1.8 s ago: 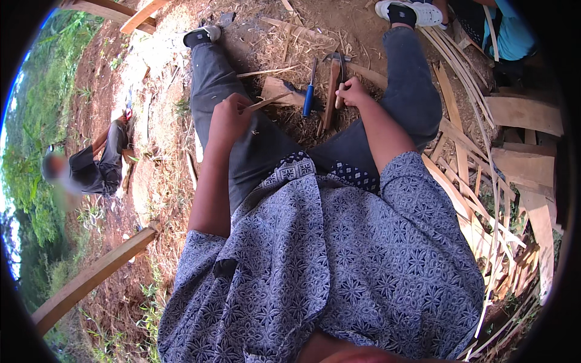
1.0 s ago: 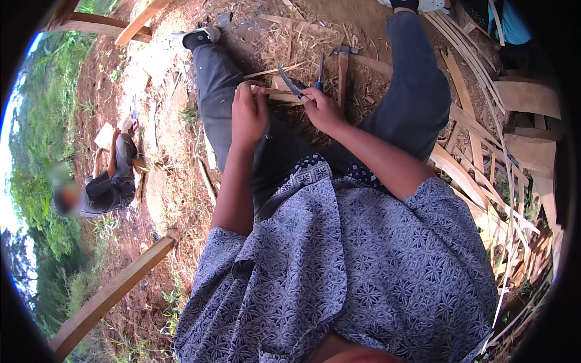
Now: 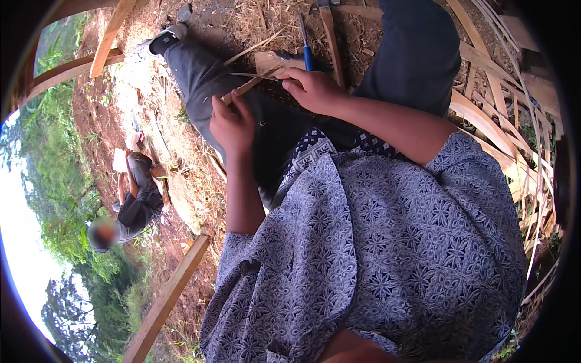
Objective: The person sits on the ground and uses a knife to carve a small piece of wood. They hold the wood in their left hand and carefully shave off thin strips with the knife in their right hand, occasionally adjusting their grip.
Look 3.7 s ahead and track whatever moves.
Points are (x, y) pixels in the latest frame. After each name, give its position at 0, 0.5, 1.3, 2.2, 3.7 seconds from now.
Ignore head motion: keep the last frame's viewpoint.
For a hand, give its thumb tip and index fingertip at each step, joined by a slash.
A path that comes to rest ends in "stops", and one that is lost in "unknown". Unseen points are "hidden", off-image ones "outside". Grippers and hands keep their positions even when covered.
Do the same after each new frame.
carving knife with pale handle: (265, 77) (264, 84) (281, 73) (264, 73) (264, 67)
small tapered wooden stick: (250, 84) (254, 87) (259, 79) (251, 79) (257, 68)
left hand: (235, 91)/(230, 102) (236, 96)/(235, 107) (245, 90)/(240, 100) (242, 87)/(236, 94) (247, 74)/(239, 82)
right hand: (282, 84)/(278, 76) (281, 91)/(275, 83) (298, 85)/(294, 77) (283, 83)/(275, 75) (287, 85)/(281, 70)

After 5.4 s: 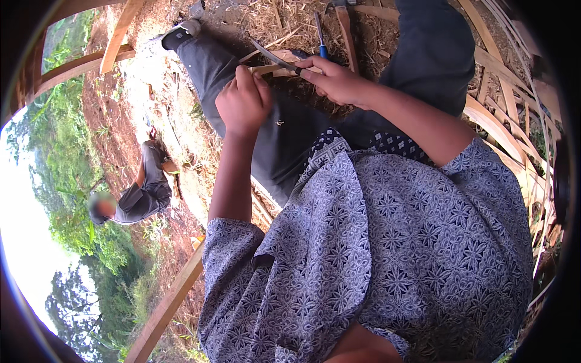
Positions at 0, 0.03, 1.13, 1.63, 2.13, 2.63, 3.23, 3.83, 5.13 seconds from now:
carving knife with pale handle: (285, 64) (283, 63) (313, 52) (291, 70) (305, 68) (278, 72) (305, 70) (288, 74) (311, 76)
small tapered wooden stick: (268, 69) (268, 69) (268, 67) (278, 69) (284, 71) (279, 70) (281, 72) (277, 77) (288, 78)
left hand: (256, 73)/(250, 81) (257, 72)/(251, 81) (255, 74)/(249, 82) (264, 80)/(256, 83) (269, 82)/(260, 86) (267, 84)/(260, 86) (267, 86)/(259, 88) (263, 92)/(256, 97) (278, 93)/(267, 98)
right hand: (304, 79)/(299, 68) (302, 80)/(296, 65) (323, 66)/(319, 55) (302, 80)/(297, 71) (307, 80)/(310, 77) (302, 78)/(304, 74) (310, 77)/(313, 74) (307, 82)/(311, 79) (320, 82)/(322, 79)

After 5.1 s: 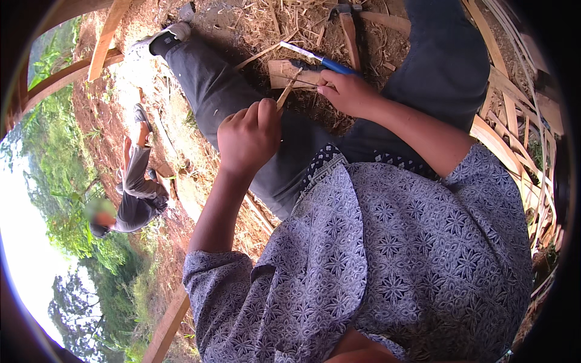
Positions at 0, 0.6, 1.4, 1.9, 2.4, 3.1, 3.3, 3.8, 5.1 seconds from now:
carving knife with pale handle: (309, 83) (281, 79) (278, 70) (287, 53) (291, 53) (293, 51) (295, 55) (298, 58) (300, 71)
small tapered wooden stick: (287, 91) (284, 85) (261, 67) (278, 65) (282, 66) (280, 55) (277, 63) (279, 70) hidden
left hand: (276, 107)/(265, 113) (273, 99)/(262, 101) (243, 74)/(238, 68) (251, 70)/(247, 68) (248, 68)/(245, 65) (251, 53)/(252, 49) (257, 45)/(253, 43) (254, 57)/(259, 53) (257, 84)/(257, 80)
right hand: (318, 90)/(319, 86) (304, 89)/(306, 85) (294, 79)/(287, 67) (305, 66)/(303, 57) (299, 61)/(301, 50) (303, 56)/(301, 55) (301, 58)/(299, 53) (304, 69)/(303, 59) (311, 84)/(309, 74)

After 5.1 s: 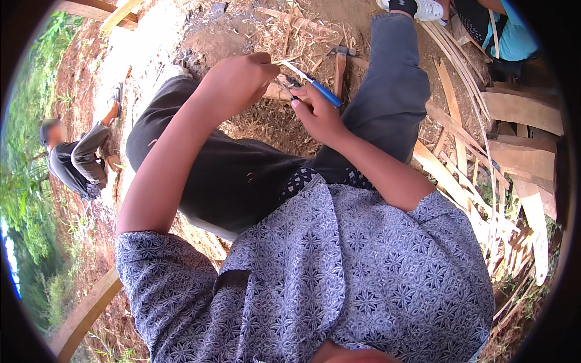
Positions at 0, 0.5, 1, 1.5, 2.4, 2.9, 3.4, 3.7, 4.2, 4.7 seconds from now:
carving knife with pale handle: (289, 92) (285, 101) (285, 105) (287, 101) (280, 101) (273, 105) (262, 108) (271, 99) (284, 85) (256, 94)
small tapered wooden stick: hidden (275, 93) (281, 102) (279, 100) (273, 97) (267, 94) (262, 98) (265, 95) (263, 94) (267, 79)
left hand: (260, 83)/(262, 79) (254, 114)/(258, 106) (278, 133)/(276, 127) (275, 132)/(274, 126) (270, 124)/(267, 118) (257, 114)/(254, 110) (252, 117)/(248, 115) (249, 108)/(246, 104) (241, 104)/(237, 100) (242, 88)/(240, 86)
right hand: (295, 105)/(295, 98) (298, 108)/(295, 103) (295, 110)/(300, 111) (297, 104)/(304, 106) (292, 101)/(298, 102) (287, 107)/(293, 107) (277, 111)/(282, 111) (282, 101)/(285, 103) (291, 92)/(285, 85) (273, 97)/(274, 95)

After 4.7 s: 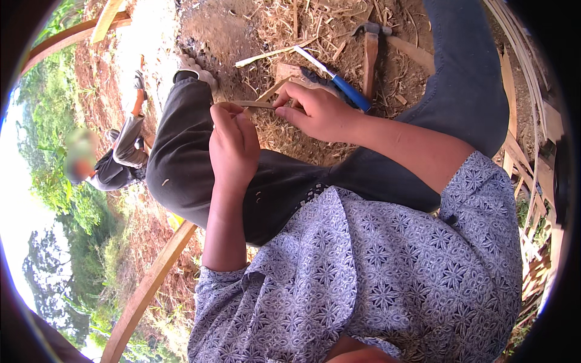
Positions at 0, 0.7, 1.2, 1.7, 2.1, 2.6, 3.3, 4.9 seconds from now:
carving knife with pale handle: (262, 105) (261, 102) (262, 101) (265, 99) (287, 94) (282, 89) (283, 89) (289, 94)
small tapered wooden stick: (268, 93) (259, 99) (257, 101) (260, 99) (263, 103) (262, 101) (265, 102) (276, 102)
left hand: (240, 114)/(237, 110) (241, 114)/(232, 110) (241, 114)/(232, 111) (239, 114)/(233, 110) (234, 115)/(229, 110) (239, 113)/(232, 109) (247, 116)/(236, 114) (263, 127)/(255, 122)
right hand: (281, 109)/(285, 101) (279, 104)/(284, 99) (283, 103)/(290, 98) (288, 99)/(293, 97) (299, 99)/(303, 96) (290, 102)/(293, 97) (296, 94)/(301, 92) (297, 100)/(302, 99)

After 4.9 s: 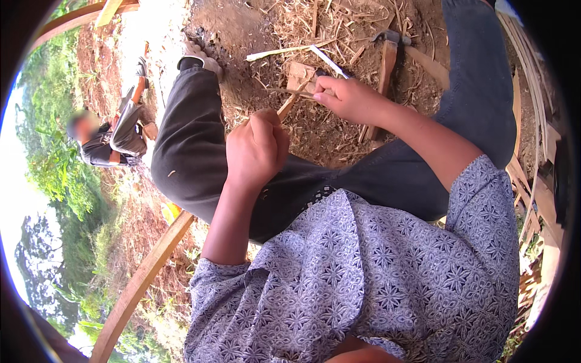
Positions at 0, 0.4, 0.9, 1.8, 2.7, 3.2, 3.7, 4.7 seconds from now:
carving knife with pale handle: (302, 93) (293, 95) (290, 84) (298, 84) (277, 100) (288, 94) (299, 66) (313, 82)
small tapered wooden stick: (291, 101) (289, 100) (272, 94) (288, 92) (277, 97) (264, 92) (273, 60) hidden
left hand: (276, 125)/(269, 120) (271, 123)/(264, 119) (262, 110)/(246, 111) (276, 107)/(261, 114) (268, 108)/(252, 108) (233, 108)/(221, 101) (240, 90)/(233, 74) (306, 50)/(298, 28)
right hand: (311, 100)/(315, 99) (312, 104)/(313, 99) (307, 91)/(303, 86) (305, 94)/(308, 93) (296, 105)/(297, 100) (304, 100)/(310, 98) (316, 76)/(308, 63) (316, 93)/(311, 74)

